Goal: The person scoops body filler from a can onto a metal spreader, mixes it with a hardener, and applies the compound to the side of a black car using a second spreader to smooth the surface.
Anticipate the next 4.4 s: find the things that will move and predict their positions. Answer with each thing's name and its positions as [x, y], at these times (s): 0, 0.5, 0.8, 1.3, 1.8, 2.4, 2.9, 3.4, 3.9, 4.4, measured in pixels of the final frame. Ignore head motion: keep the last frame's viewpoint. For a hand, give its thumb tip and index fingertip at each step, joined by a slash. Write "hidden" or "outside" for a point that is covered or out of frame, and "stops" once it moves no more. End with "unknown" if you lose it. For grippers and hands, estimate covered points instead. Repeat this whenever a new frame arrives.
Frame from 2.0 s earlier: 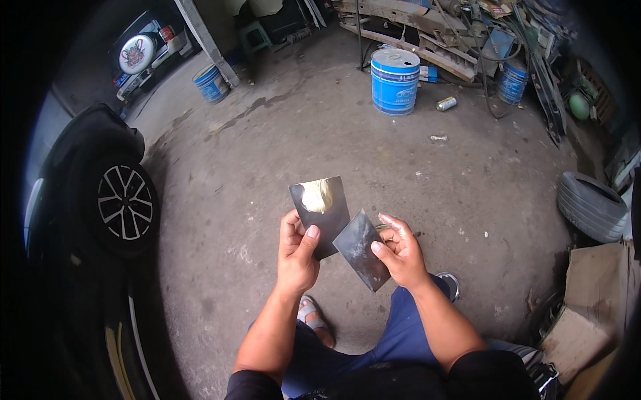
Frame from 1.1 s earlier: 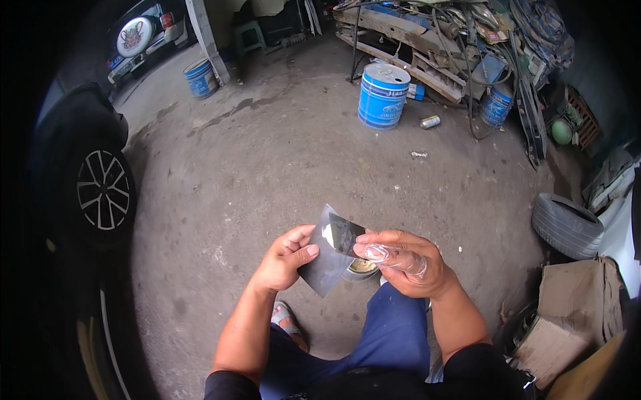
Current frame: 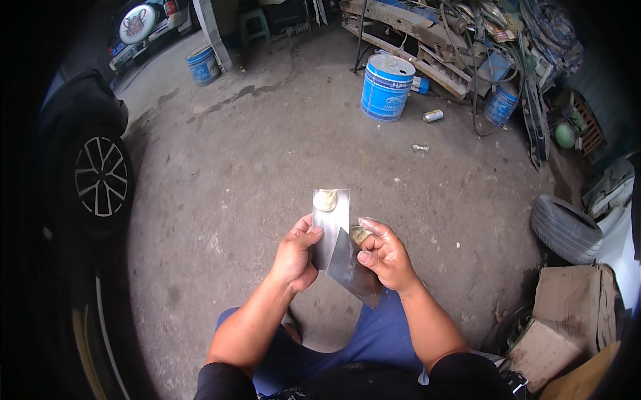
shiny metal spreader: [330, 226] [323, 226] [311, 218] [304, 216] [338, 239] [322, 238] [283, 236] [284, 241] [263, 250] [246, 258]
dark smudged metal spreader: [353, 268] [371, 219] [354, 244] [347, 235] [370, 222] [336, 202] [297, 211] [295, 211] [272, 217] [253, 228]
round can lid: [417, 290] [417, 290] [417, 290] [417, 290] [417, 290] [417, 290] [407, 298] [418, 294] [381, 232] [358, 243]
left hand: [320, 228]/[326, 214] [314, 228]/[313, 215] [305, 224]/[299, 210] [293, 225]/[285, 207] [325, 239]/[330, 218] [313, 238]/[318, 217] [272, 235]/[276, 216] [273, 241]/[275, 222] [253, 249]/[252, 231] [236, 259]/[236, 241]
right hand: [364, 253]/[365, 219] [384, 230]/[403, 198] [363, 252]/[366, 232] [355, 249]/[361, 223] [377, 228]/[396, 200] [440, 248]/[442, 240] [419, 308]/[427, 306] [431, 299]/[444, 294] [380, 255]/[368, 241] [358, 262]/[350, 253]

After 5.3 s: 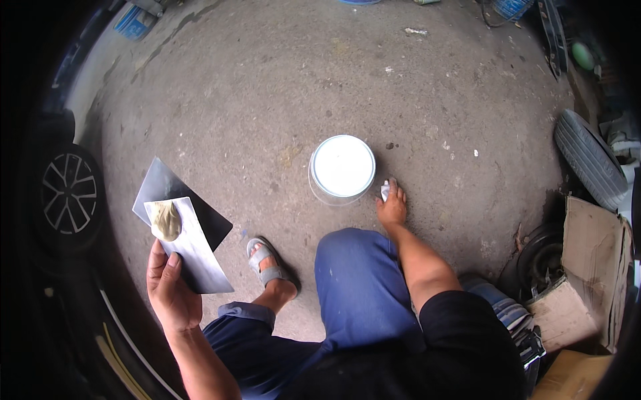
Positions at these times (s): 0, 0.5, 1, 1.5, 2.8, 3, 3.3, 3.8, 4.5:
shiny metal spreader: [189, 246] [197, 238] [245, 199] [261, 182] [264, 178] [265, 178] [271, 178] [273, 179] [274, 184]
dark smudged metal spreader: [184, 198] [191, 188] [215, 139] [233, 123] [241, 120] [245, 119] [249, 118] [251, 119] [253, 122]
white hardener tube: [386, 191] [401, 185] [371, 189] [315, 208] [315, 198] [317, 198] [321, 197] [319, 197] [317, 203]
left hand: [173, 257]/[169, 226] [182, 249]/[178, 217] [229, 211]/[228, 180] [241, 191]/[242, 161] [246, 186]/[248, 158] [248, 186]/[250, 158] [253, 187]/[255, 158] [254, 188]/[256, 160] [257, 194]/[261, 165]
right hand: [381, 198]/[390, 178] [404, 179]/[427, 164] [371, 183]/[392, 129] [312, 190]/[320, 125] [297, 182]/[317, 105] [299, 179]/[317, 105] [304, 171]/[318, 104] [304, 167]/[315, 101] [309, 173]/[315, 108]

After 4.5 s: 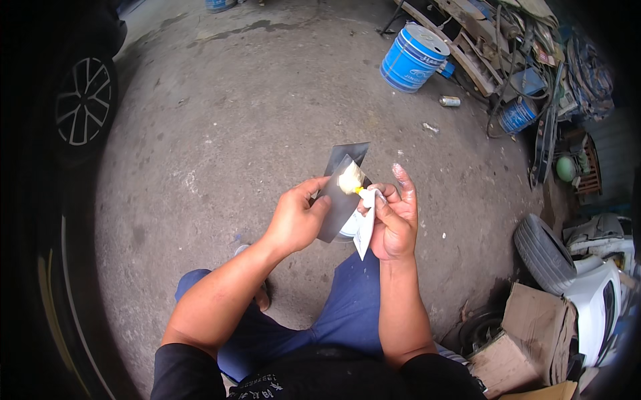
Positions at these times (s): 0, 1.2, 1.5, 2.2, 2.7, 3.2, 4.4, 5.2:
shiny metal spreader: [340, 199] [343, 202] [345, 202] [325, 194] [286, 184] [296, 221] hidden hidden
dark smudged metal spreader: [347, 155] [355, 160] [360, 167] [330, 147] [287, 135] [301, 136] hidden hidden
white hardener tube: [366, 221] [389, 226] [387, 229] [391, 212] [353, 205] [382, 169] hidden hidden
left hand: [327, 200]/[333, 184] [328, 203]/[337, 186] [329, 204]/[342, 186] [312, 192]/[319, 176] [273, 183]/[279, 166] [264, 217]/[282, 185] unknown
right hand: [379, 199]/[395, 167] [400, 205]/[412, 165] [393, 205]/[404, 168] [392, 199]/[403, 181] [348, 220]/[344, 204] [377, 210]/[368, 179] unknown

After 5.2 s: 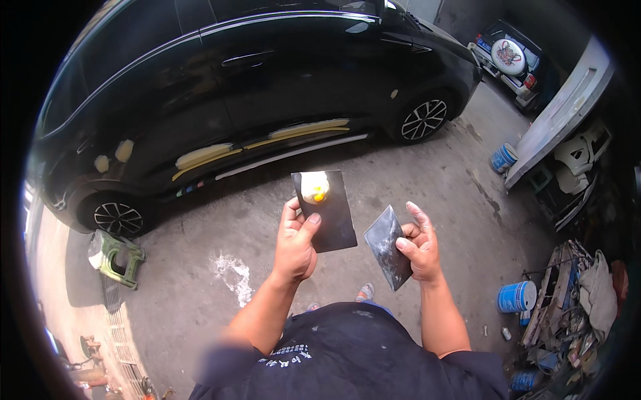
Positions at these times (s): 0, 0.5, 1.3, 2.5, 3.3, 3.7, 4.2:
shiny metal spreader: [325, 211] [359, 220] [354, 249] [348, 247] [351, 230] [340, 244] [336, 213]
dark smudged metal spreader: [389, 247] [383, 238] [387, 229] [379, 218] [376, 234] [379, 226] [355, 219]
left hand: [320, 217]/[314, 194] [352, 234]/[360, 207] [347, 247]/[357, 223] [328, 260]/[346, 226] [345, 226]/[359, 208] [313, 225]/[351, 228] [317, 214]/[332, 197]
right hand: [398, 242]/[408, 206] [395, 235]/[406, 196] [403, 249]/[391, 216] [397, 236]/[375, 215] [386, 229]/[383, 196] [399, 241]/[389, 208] [371, 233]/[359, 205]

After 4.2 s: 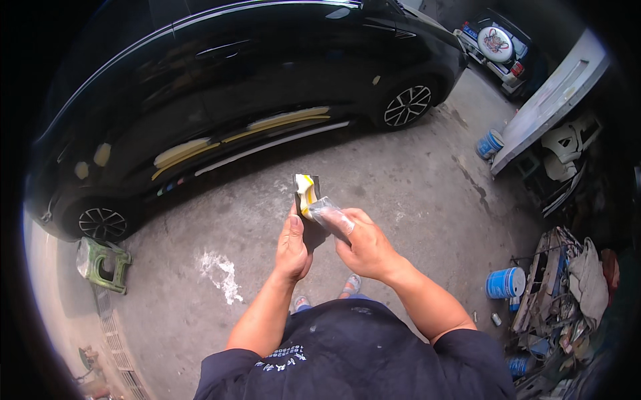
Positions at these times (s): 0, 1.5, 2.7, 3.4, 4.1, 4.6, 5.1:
shiny metal spreader: [311, 213] [320, 217] [293, 218] [300, 200] [311, 244] [298, 210] [304, 239]
dark smudged metal spreader: [330, 220] [363, 202] [331, 208] [335, 244] [346, 222] [330, 202] [330, 204]
left hand: [290, 216]/[306, 196] [307, 223]/[320, 206] [268, 210]/[300, 198] [273, 209]/[300, 182] [278, 231]/[319, 223] [283, 212]/[292, 192] [271, 225]/[313, 217]
right hand: [349, 233]/[334, 204] [378, 205]/[379, 160] [351, 226]/[326, 201] [349, 239]/[344, 205] [358, 238]/[335, 214] [340, 221]/[327, 186] [348, 222]/[323, 200]

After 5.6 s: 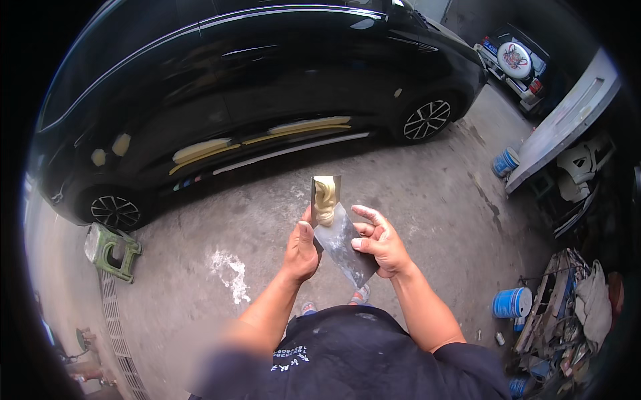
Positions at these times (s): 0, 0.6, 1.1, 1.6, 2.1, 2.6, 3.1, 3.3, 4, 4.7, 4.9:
shiny metal spreader: [325, 205] [322, 248] [318, 220] [317, 248] [314, 223] [333, 229] [321, 259] [325, 258] [300, 271] [322, 251] [292, 230]
dark smudged metal spreader: [347, 245] [354, 227] [339, 225] [350, 230] [382, 226] [379, 220] [355, 239] [360, 234] [353, 206] [358, 197] [364, 213]
left hand: [304, 223]/[326, 199] [295, 233]/[331, 227] [300, 220]/[316, 202] [290, 229]/[325, 223] [288, 222]/[320, 205] [320, 235]/[336, 221] [298, 242]/[329, 237] [298, 241]/[328, 239] [284, 254]/[327, 259] [297, 245]/[328, 236] [269, 233]/[293, 214]
right hand: [355, 242]/[355, 209] [371, 245]/[350, 221] [350, 240]/[341, 212] [371, 244]/[347, 224] [391, 237]/[390, 202] [393, 219]/[397, 173] [375, 254]/[348, 235] [378, 251]/[355, 232] [353, 224]/[360, 192] [356, 213]/[360, 187] [375, 212]/[381, 185]

